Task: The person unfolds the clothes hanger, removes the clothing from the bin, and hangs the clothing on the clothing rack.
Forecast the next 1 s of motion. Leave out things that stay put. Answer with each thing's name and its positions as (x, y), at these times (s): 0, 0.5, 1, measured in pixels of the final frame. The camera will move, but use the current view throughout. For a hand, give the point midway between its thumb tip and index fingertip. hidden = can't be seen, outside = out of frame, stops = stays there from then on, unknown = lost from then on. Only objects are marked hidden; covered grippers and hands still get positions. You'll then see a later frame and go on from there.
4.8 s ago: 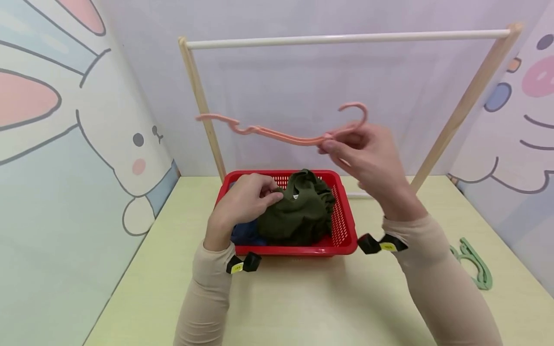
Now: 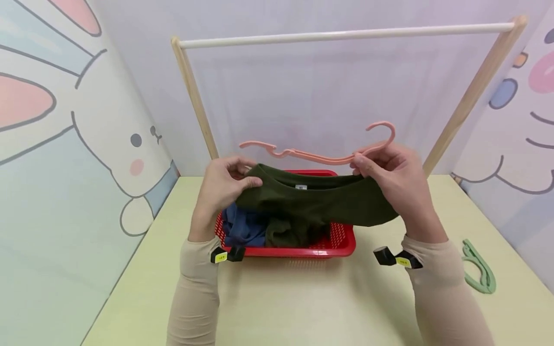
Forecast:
pink plastic hanger: (362, 155) (371, 160) (389, 159)
right hand: (356, 160) (365, 164) (382, 163)

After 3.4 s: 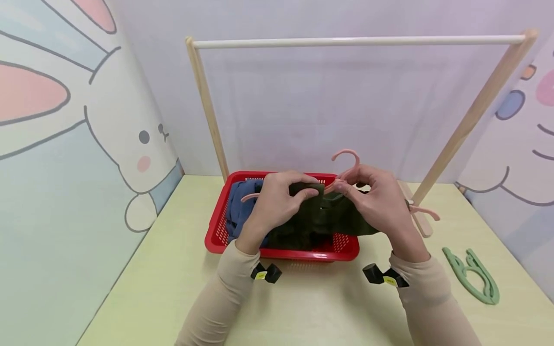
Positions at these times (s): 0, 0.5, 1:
pink plastic hanger: (341, 180) (336, 181) (301, 165)
left hand: (320, 190) (321, 193) (292, 177)
right hand: (337, 185) (332, 188) (375, 181)

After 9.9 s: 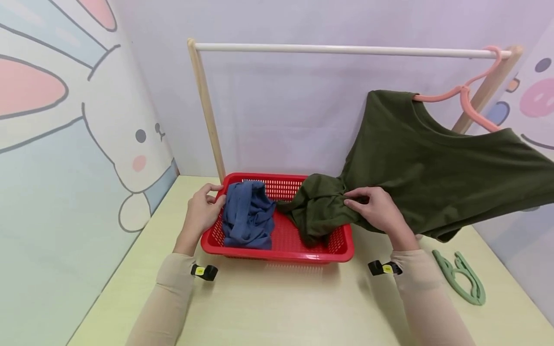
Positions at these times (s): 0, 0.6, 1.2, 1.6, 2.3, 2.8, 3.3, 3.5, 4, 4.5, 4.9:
dark green sleeveless shirt: (420, 173) (421, 172) (424, 162) (427, 160) (421, 168) stops
right hand: (348, 201) (357, 191) (412, 170) (424, 169) (422, 166) (408, 169) (411, 169) (415, 167) (478, 179) (512, 236) (484, 246)

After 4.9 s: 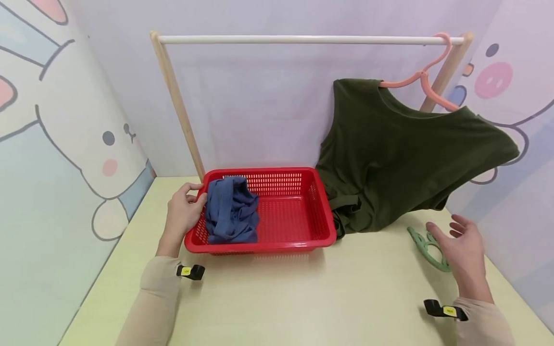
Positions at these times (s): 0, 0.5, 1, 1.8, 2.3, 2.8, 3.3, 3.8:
light green folding hanger: (428, 249) (428, 249) (426, 242) (411, 220) (401, 170) (383, 157) (382, 159) (375, 157)
right hand: (451, 220) (435, 236) (433, 241) (411, 221) (399, 165) (382, 153) (377, 153) (372, 153)

